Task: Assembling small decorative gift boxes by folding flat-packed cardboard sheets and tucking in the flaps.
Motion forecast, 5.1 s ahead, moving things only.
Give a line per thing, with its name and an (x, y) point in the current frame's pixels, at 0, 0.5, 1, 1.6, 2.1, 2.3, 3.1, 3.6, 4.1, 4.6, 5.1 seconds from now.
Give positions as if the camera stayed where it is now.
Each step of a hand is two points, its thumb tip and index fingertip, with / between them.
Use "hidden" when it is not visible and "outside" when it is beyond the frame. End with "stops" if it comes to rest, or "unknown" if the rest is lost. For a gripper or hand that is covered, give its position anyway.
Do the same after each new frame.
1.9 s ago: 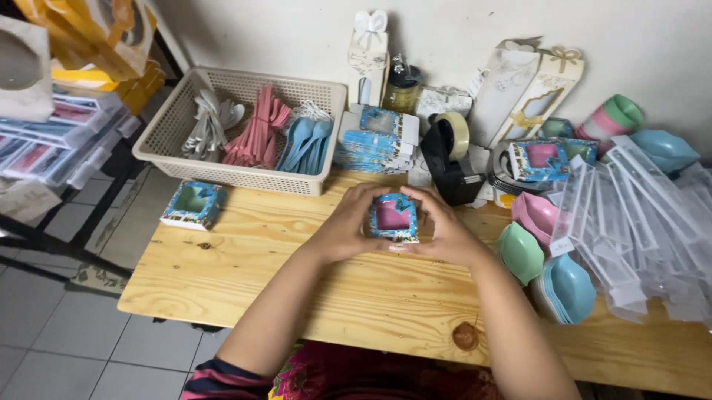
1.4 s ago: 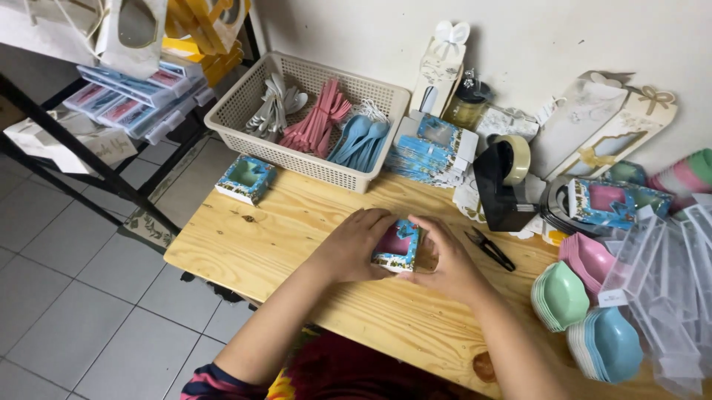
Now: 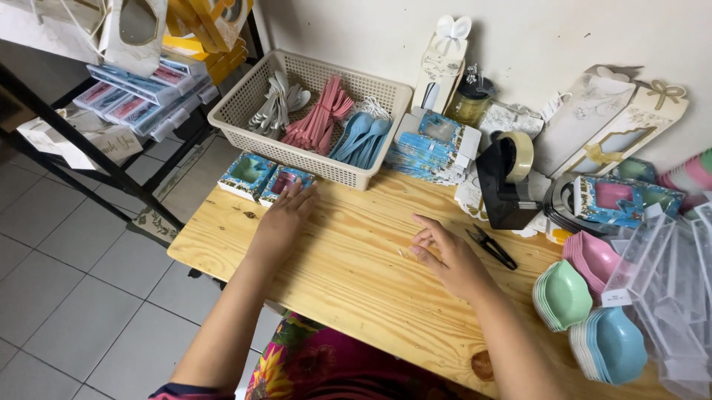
blue windowed cardboard gift box: (437, 131) (437, 131) (437, 131) (437, 131) (437, 131) (437, 131) (441, 140) (444, 140) (465, 213) (455, 216) (452, 216)
left hand: (304, 211)/(317, 200) (303, 214)/(317, 200) (297, 214)/(313, 202) (417, 176)/(432, 158) (429, 162)/(437, 133) (428, 164)/(434, 131) (431, 161)/(435, 150) (435, 143)/(443, 141) (449, 200)/(451, 209) (443, 207)/(438, 183) (450, 212)/(441, 183)
right hand: (416, 249)/(414, 217) (415, 250)/(412, 218) (414, 251)/(412, 217) (417, 249)/(414, 222) (412, 251)/(412, 230) (413, 251)/(411, 233) (414, 249)/(413, 230) (415, 249)/(414, 231) (517, 201)/(487, 195) (465, 208)/(469, 193) (465, 196)/(487, 180)

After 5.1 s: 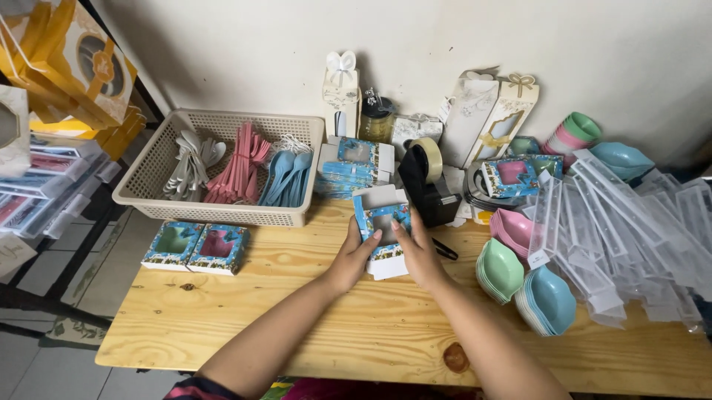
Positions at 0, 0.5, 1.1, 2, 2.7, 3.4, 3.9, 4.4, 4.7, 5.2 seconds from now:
blue windowed cardboard gift box: (385, 230) (380, 228) (377, 225) (389, 292) (372, 222) (383, 233) (384, 236) (386, 237) (388, 242) (388, 244)
left hand: (380, 228)/(367, 202) (372, 220)/(367, 203) (367, 224)/(352, 200) (379, 323)/(392, 223) (362, 221)/(353, 213) (376, 237)/(361, 197) (372, 232)/(356, 191) (373, 233)/(366, 197) (376, 236)/(372, 213) (375, 234)/(372, 217)
right hand: (388, 210)/(405, 190) (398, 220)/(399, 189) (404, 233)/(385, 203) (411, 222)/(404, 210) (431, 208)/(408, 200) (397, 220)/(403, 195) (392, 226)/(400, 194) (401, 224)/(403, 196) (409, 220)/(399, 204) (406, 219)/(399, 205)

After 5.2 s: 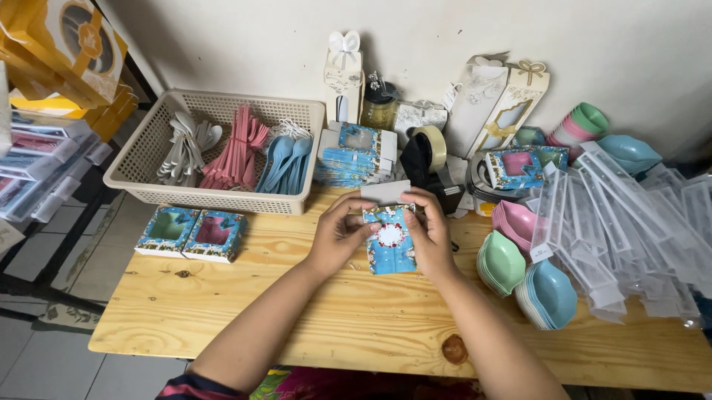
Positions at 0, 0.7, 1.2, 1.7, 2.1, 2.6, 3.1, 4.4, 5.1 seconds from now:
blue windowed cardboard gift box: (390, 236) (388, 239) (379, 247) (372, 250) (374, 242) (379, 225) stops
left hand: (376, 224)/(374, 207) (374, 220)/(376, 203) (367, 213)/(360, 202) (374, 220)/(357, 199) (361, 211)/(362, 191) (392, 246)/(373, 198) (387, 244)/(384, 201) (388, 242)/(371, 193) (386, 238)/(366, 192)
right hand: (409, 210)/(402, 195) (401, 214)/(403, 204) (386, 223)/(389, 213) (384, 226)/(394, 222) (390, 222)/(399, 222) (393, 223)/(405, 231) (396, 221)/(408, 229) (396, 228)/(384, 202) (380, 234)/(375, 204)

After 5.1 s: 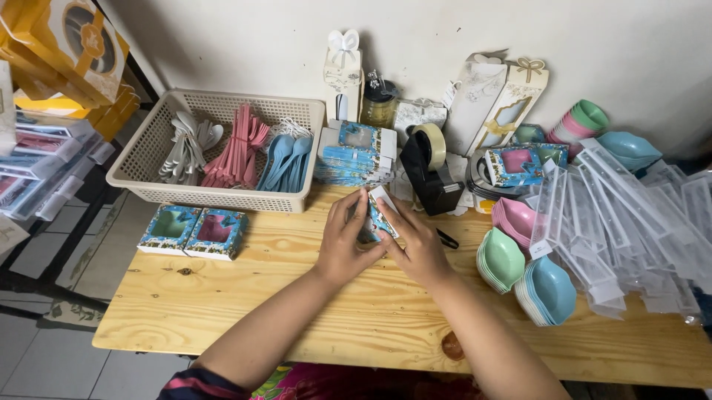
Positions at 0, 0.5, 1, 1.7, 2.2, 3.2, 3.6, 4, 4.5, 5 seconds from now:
blue windowed cardboard gift box: (376, 218) (377, 215) (383, 194) (358, 195) (359, 198) (360, 198) (359, 195) (363, 195) (364, 192) (378, 201)
green leaf-shaped dish: (503, 258) (503, 258) (503, 258) (503, 258) (497, 249) (514, 220) (434, 190) (423, 190) (432, 192) (461, 193)
left hand: (386, 236)/(365, 189) (388, 235)/(370, 191) (357, 212)/(374, 195) (347, 198)/(345, 188) (347, 198)/(343, 189) (349, 199)/(347, 189) (363, 206)/(351, 190) (372, 211)/(355, 193) (368, 206)/(344, 186) (373, 212)/(352, 197)
right hand: (379, 231)/(374, 201) (387, 227)/(382, 198) (392, 221)/(370, 215) (420, 222)/(424, 206) (478, 258)/(506, 236) (479, 238)/(515, 181) (417, 202)/(440, 184) (430, 201)/(434, 194) (445, 192)/(450, 185) (482, 192)/(488, 188)

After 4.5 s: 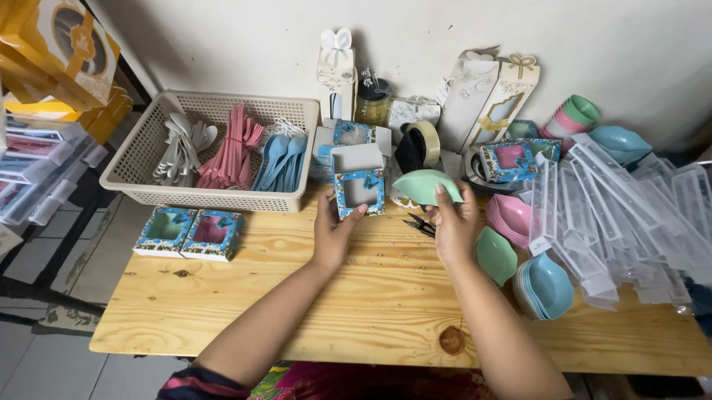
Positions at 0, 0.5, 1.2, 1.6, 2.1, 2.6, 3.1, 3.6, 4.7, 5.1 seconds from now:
blue windowed cardboard gift box: (359, 189) (374, 198) (386, 206) (386, 206) (391, 209) (396, 211) (394, 208) (395, 208) (378, 214) (378, 217)
green leaf-shaped dish: (426, 188) (454, 188) (424, 200) (422, 201) (401, 210) (399, 214) (396, 213) (396, 216) (377, 220) (378, 221)
left hand: (364, 203)/(339, 184) (369, 209)/(347, 194) (382, 222)/(368, 197) (379, 222)/(368, 200) (381, 225)/(371, 202) (379, 226)/(373, 203) (377, 221)/(372, 202) (381, 225)/(374, 200) (368, 211)/(362, 192) (365, 210)/(349, 189)
right hand: (439, 187)/(444, 181) (476, 187)/(482, 182) (446, 190)/(434, 172) (452, 196)/(455, 181) (429, 195)/(422, 183) (421, 196)/(418, 185) (423, 201)/(410, 185) (407, 202)/(409, 197) (392, 214)/(377, 202) (392, 212)/(395, 197)

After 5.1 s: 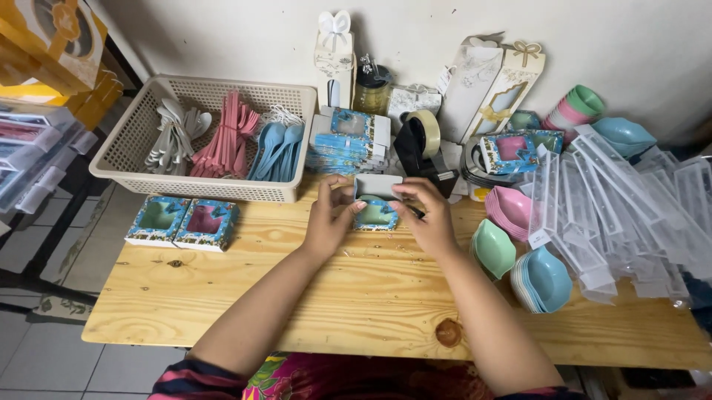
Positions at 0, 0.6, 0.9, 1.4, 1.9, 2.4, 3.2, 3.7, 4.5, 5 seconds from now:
left hand: (362, 201)/(346, 179) (368, 205)/(366, 197) (365, 202)/(365, 199) (368, 204)/(352, 204) (374, 210)/(354, 200) (373, 210)/(351, 200) (382, 229)/(369, 182) (384, 234)/(382, 191) (385, 232)/(381, 191) (383, 232)/(374, 187)
right hand: (390, 204)/(393, 189) (390, 206)/(390, 192) (390, 204)/(393, 197) (389, 205)/(406, 205) (387, 211)/(400, 186) (386, 208)/(386, 196) (387, 210)/(385, 184) (394, 203)/(396, 197) (393, 203)/(394, 197) (397, 220)/(388, 191)

